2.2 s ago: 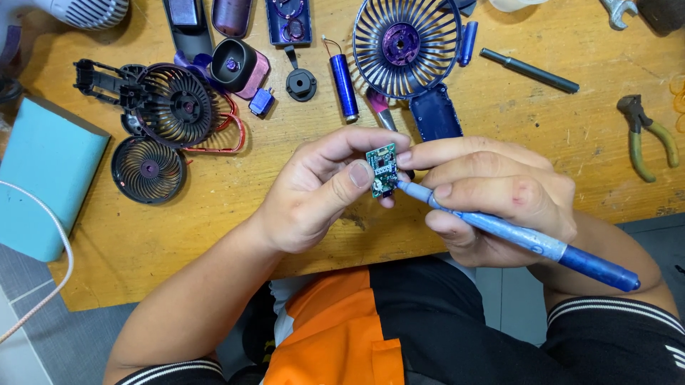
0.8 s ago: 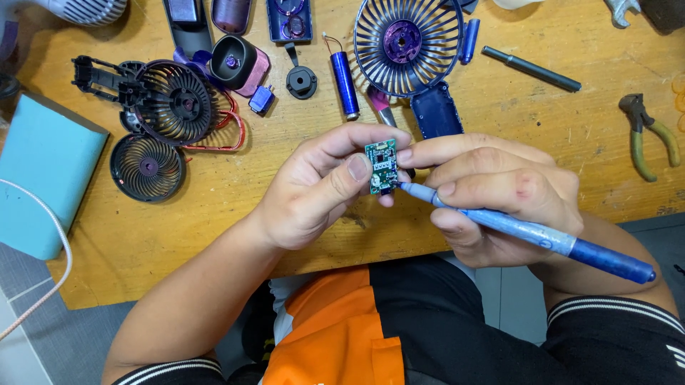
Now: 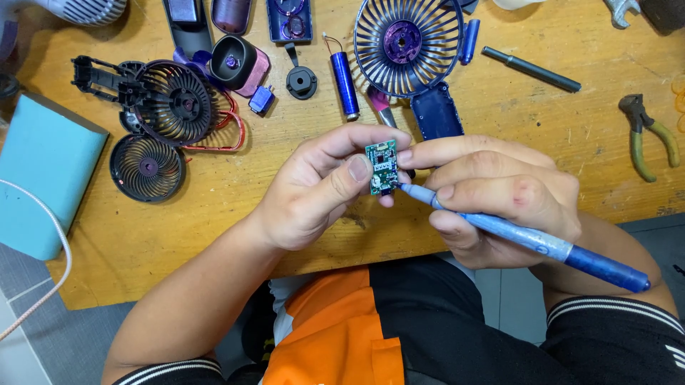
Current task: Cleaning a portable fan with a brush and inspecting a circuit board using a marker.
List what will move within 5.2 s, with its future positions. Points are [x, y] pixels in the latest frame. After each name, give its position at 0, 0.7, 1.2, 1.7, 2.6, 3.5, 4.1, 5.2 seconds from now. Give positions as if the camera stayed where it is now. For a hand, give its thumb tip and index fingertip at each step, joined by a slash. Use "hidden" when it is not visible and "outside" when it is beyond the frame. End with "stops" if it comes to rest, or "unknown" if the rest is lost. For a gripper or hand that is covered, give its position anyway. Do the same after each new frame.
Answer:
blue marker pen: [524, 236] [529, 237] [538, 231] [535, 236] [531, 240] [536, 228] [531, 224] [537, 229]

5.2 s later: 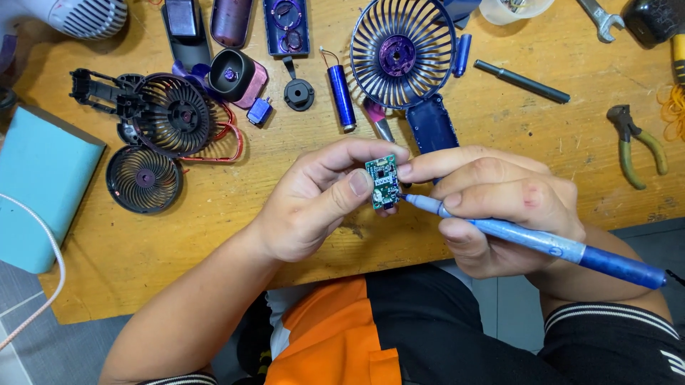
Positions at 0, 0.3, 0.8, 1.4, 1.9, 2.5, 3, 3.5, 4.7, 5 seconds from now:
blue marker pen: [533, 238] [530, 239] [530, 240] [557, 229] [536, 225] [526, 228] [531, 227] [531, 227] [519, 230] [515, 231]
left hand: [366, 179]/[396, 156] [366, 179]/[395, 156] [366, 179]/[396, 156] [367, 181]/[398, 155] [375, 190]/[400, 160] stops
right hand: [447, 222]/[452, 205] [444, 219]/[451, 204] [443, 217]/[449, 203] [471, 221]/[472, 195] [451, 218]/[458, 190] [439, 214]/[450, 191] [443, 215]/[452, 190] [441, 213]/[453, 190] [435, 217]/[446, 194] [432, 220]/[442, 195]

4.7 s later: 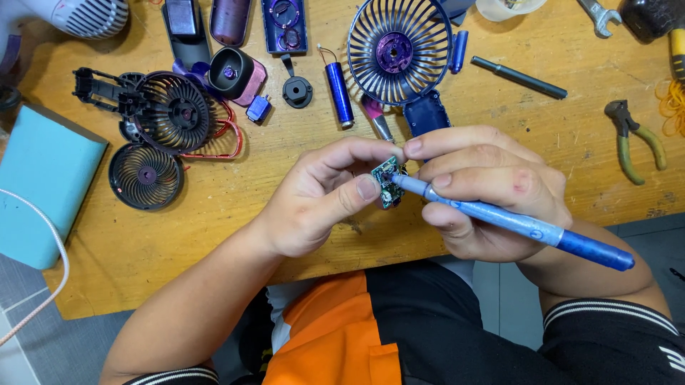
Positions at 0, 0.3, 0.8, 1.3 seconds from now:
small green circuit board: [389, 182] [388, 183] [376, 167] [358, 162]
blue marker pen: [513, 221] [509, 222] [554, 212] hidden
left hand: [374, 185]/[396, 156] [373, 185]/[396, 157] [359, 172]/[386, 143] [343, 163]/[375, 134]
right hand: [431, 209]/[441, 187] [428, 212]/[438, 187] [480, 196]/[481, 169] unknown

